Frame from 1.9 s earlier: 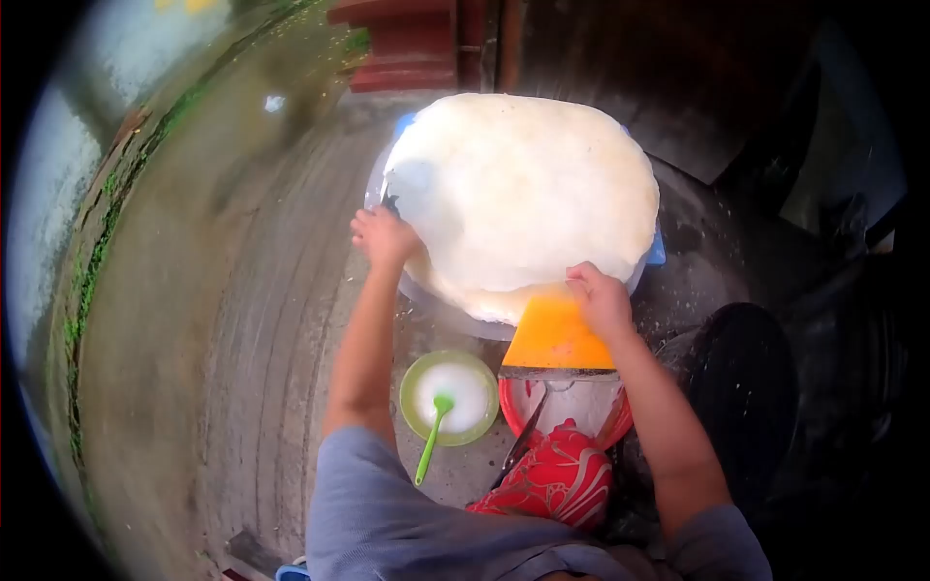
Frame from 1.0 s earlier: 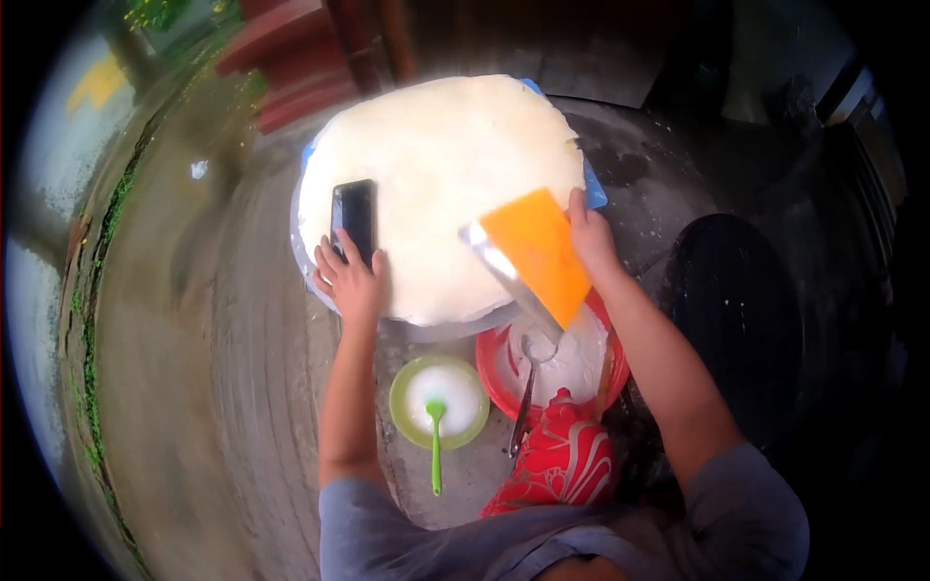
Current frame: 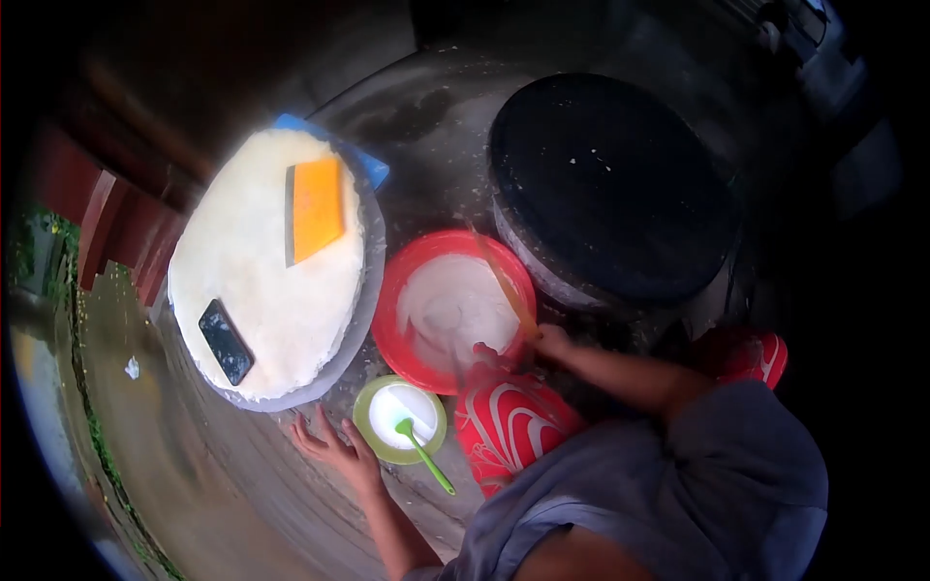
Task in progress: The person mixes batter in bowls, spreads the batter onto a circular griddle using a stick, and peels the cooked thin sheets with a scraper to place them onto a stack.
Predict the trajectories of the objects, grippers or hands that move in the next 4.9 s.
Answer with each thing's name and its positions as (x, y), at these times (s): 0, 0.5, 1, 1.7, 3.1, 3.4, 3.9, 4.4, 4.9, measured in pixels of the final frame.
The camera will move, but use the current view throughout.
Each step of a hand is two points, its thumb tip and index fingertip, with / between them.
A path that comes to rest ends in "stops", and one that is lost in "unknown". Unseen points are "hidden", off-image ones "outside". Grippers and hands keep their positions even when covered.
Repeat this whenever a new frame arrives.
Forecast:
long wooden spreading stick: (507, 288) (650, 219) (699, 178) (560, 273) (406, 427) (409, 419) (583, 320) (593, 335) (596, 325)
metal ladle: (459, 366) (459, 366) (459, 366) (459, 366) (459, 366) (459, 366) (461, 375) (427, 342) (471, 322)
green plastic brush: (424, 455) (424, 455) (424, 455) (417, 441) (409, 425) (410, 432) (441, 441) stops
left hand: (342, 422)/(319, 407) (430, 439)/(414, 423) (451, 451)/(435, 435) (446, 449)/(433, 438) (430, 449)/(440, 451) (433, 446)/(438, 450) (451, 364)/(466, 360) (435, 376)/(428, 378) (471, 349)/(464, 347)
right hand: (523, 347)/(528, 353) (673, 295)/(673, 253) (689, 219)/(691, 188) (634, 277)/(610, 259) (445, 392)/(442, 392) (471, 363)/(465, 364) (689, 311)/(669, 296) (656, 349)/(644, 338) (659, 343)/(644, 331)

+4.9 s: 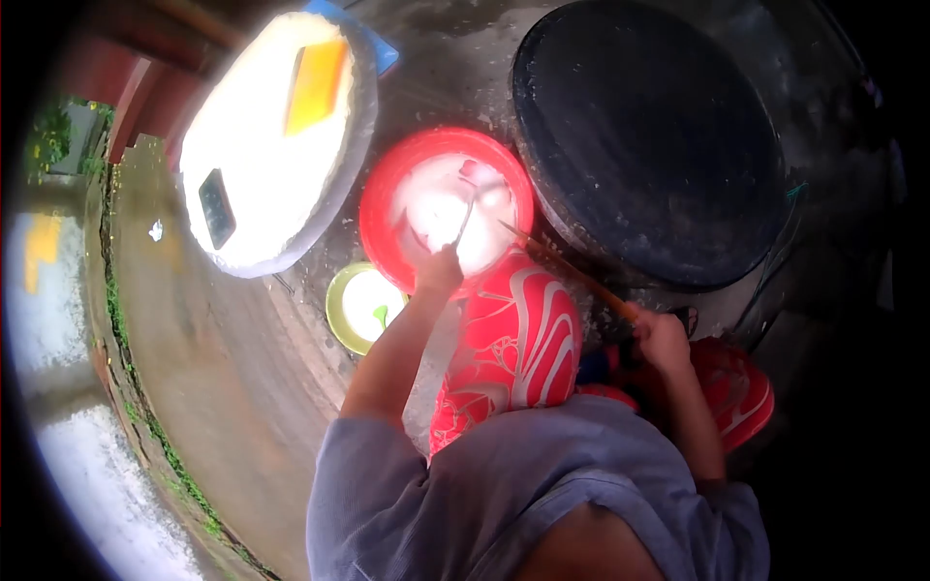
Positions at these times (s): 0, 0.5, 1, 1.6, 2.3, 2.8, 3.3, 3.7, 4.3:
long wooden spreading stick: (575, 275) (582, 272) (580, 270) (580, 272) (581, 218) (593, 238) (606, 202) (652, 157) (626, 132)
metal ladle: (462, 228) (431, 255) (442, 239) (454, 267) (376, 241) (439, 281) (398, 181) (515, 96) (524, 115)
left hand: (449, 257)/(445, 252) (415, 286)/(415, 288) (429, 271)/(426, 273) (452, 275)/(462, 281) (348, 327)/(371, 330) (429, 307)/(442, 309) (360, 270)/(400, 264) (519, 133)/(537, 135) (543, 158)/(547, 146)
right hand: (644, 325)/(633, 303) (642, 321)/(635, 303) (637, 322)/(632, 305) (634, 323)/(629, 304) (644, 327)/(641, 309) (640, 333)/(636, 328) (650, 311)/(652, 277) (686, 269)/(698, 231) (670, 219)/(668, 181)

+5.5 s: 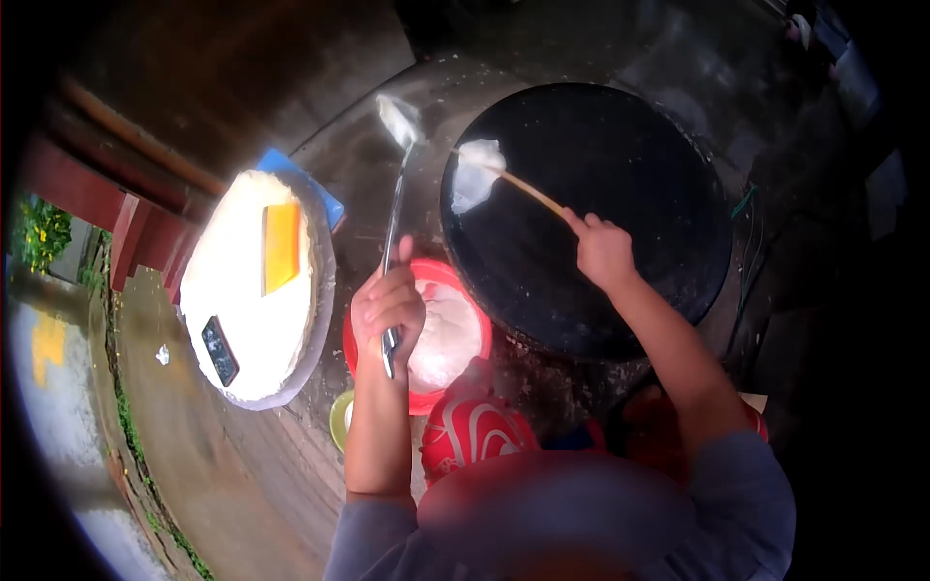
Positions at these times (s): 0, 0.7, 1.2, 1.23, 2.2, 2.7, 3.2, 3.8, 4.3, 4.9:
long wooden spreading stick: (535, 193) (557, 172) (559, 178) (572, 156) (597, 144) (648, 164) (666, 185) (680, 173) (678, 180) (610, 201)
metal ladle: (395, 211) (407, 369) (410, 370) (410, 371) (412, 365) (413, 363) (410, 363) (386, 354) (400, 362) (397, 368)
left hand: (388, 267)/(410, 240) (400, 394)/(414, 381) (405, 393)/(416, 382) (405, 393)/(416, 382) (409, 388)/(415, 381) (411, 385)/(416, 381) (405, 382)/(407, 379) (368, 375)/(366, 375) (389, 380)/(390, 377) (393, 385)/(403, 378)
right hand: (587, 240)/(572, 211) (585, 222)/(581, 192) (587, 227)/(583, 195) (594, 219)/(591, 188) (609, 195)/(616, 166) (646, 224)/(663, 190) (674, 247)/(682, 226) (697, 208)/(689, 191) (703, 224)/(697, 210) (647, 231)/(637, 223)

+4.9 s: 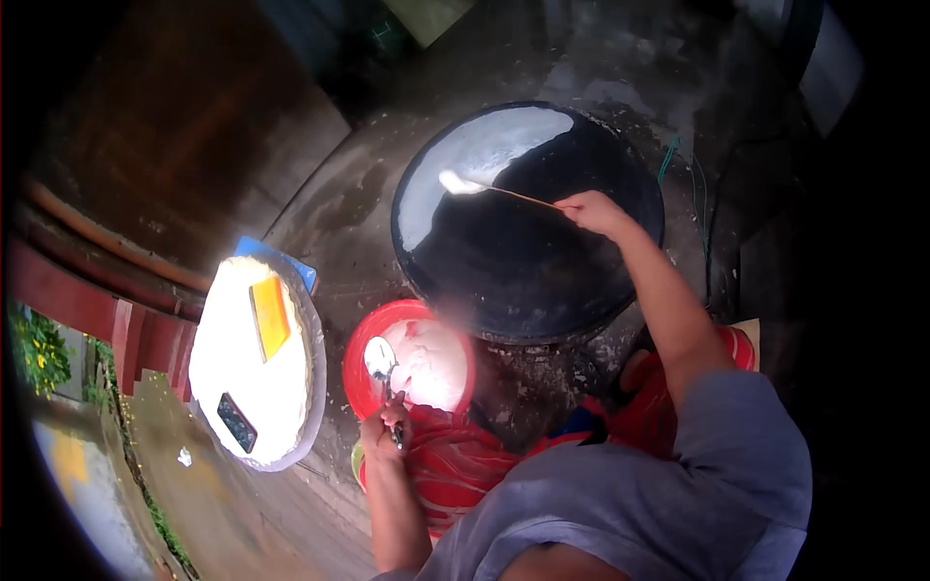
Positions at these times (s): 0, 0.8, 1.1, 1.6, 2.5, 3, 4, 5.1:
long wooden spreading stick: (526, 198) (512, 216) (507, 246) (512, 323) (456, 326) (465, 358) (565, 320) (637, 266)
metal ladle: (387, 388) (387, 386) (386, 389) (381, 401) (376, 412) (379, 416) (388, 411) (399, 387)
left hand: (387, 403)/(393, 394) (387, 401)/(399, 395) (388, 402)/(397, 398) (382, 412)/(391, 410) (378, 423)/(391, 419) (381, 425)/(390, 422) (389, 419)/(398, 417) (395, 396)/(403, 392)
right hand: (565, 211)/(556, 208) (547, 238)/(538, 234) (562, 256)/(549, 247) (566, 372)/(558, 349) (463, 366)/(463, 327) (473, 401)/(478, 362) (574, 382)/(576, 344) (681, 311)/(669, 286)

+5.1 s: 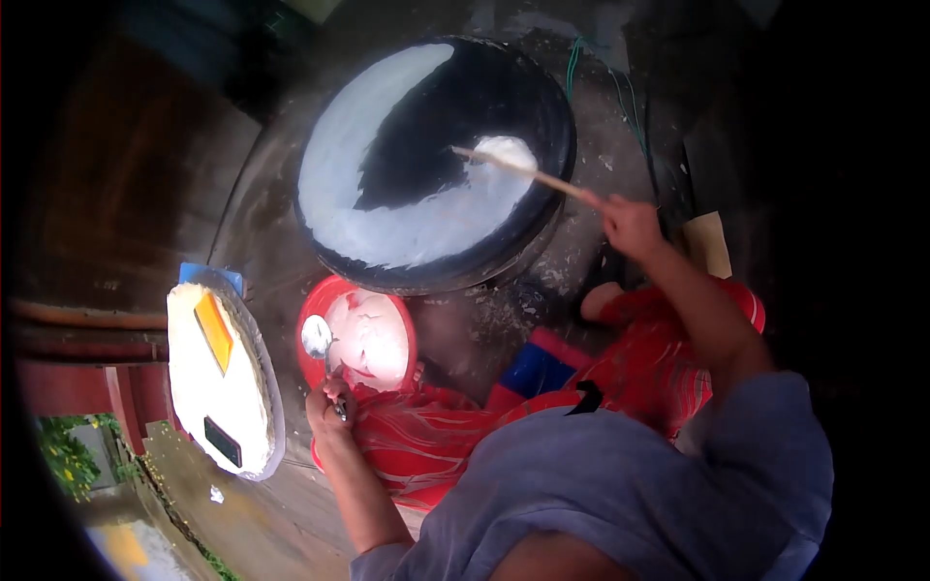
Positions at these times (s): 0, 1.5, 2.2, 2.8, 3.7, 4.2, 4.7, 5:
long wooden spreading stick: (541, 177) (500, 71) (516, 59) (521, 95) (427, 155) (423, 176) (419, 179) (435, 178)
metal ladle: (327, 366) (319, 328) (316, 321) (316, 343) (313, 355) (316, 359) stops
left hand: (327, 376)/(331, 370) (319, 344)/(320, 340) (319, 344)/(321, 338) (313, 361)/(327, 351) (314, 370)/(324, 362) (318, 373)/(327, 364) stops
right hand: (609, 217)/(584, 191) (566, 81)/(535, 68) (548, 79)/(535, 66) (531, 105)/(523, 96) (468, 160)/(456, 155) (481, 165)/(467, 163) (466, 215)/(450, 194) (487, 216)/(473, 193)

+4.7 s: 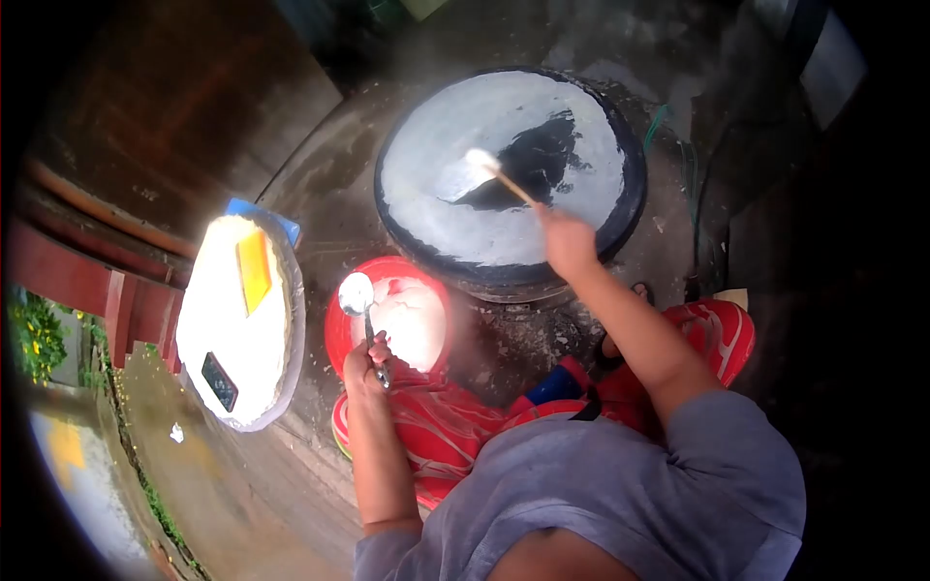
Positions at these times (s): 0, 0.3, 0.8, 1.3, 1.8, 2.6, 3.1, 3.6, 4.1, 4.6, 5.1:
long wooden spreading stick: (516, 189) (529, 193) (574, 166) (599, 162) (636, 169) (578, 202) (529, 210) (516, 263) (572, 227) (625, 208) (600, 232)
metal ladle: (368, 327) (369, 324) (373, 322) (370, 325) (367, 327) (368, 333) (365, 335) (365, 336) (370, 335) (364, 343) (360, 350)
left hand: (363, 337)/(378, 334) (365, 336)/(379, 332) (368, 334)/(381, 330) (368, 333)/(379, 330) (365, 333)/(378, 330) (366, 341)/(377, 337) (364, 345)/(375, 341) (362, 344)/(376, 340) (369, 346)/(379, 343) (359, 351)/(372, 348) (354, 359)/(371, 357)
right hand: (548, 233)/(539, 210) (565, 239)/(559, 216) (599, 212)/(597, 193) (626, 207)/(625, 195) (645, 195)/(637, 191) (596, 228)/(589, 218) (568, 259)/(561, 231) (555, 314)/(545, 283) (603, 280)/(596, 252) (644, 238)/(640, 225) (640, 262)/(631, 250)

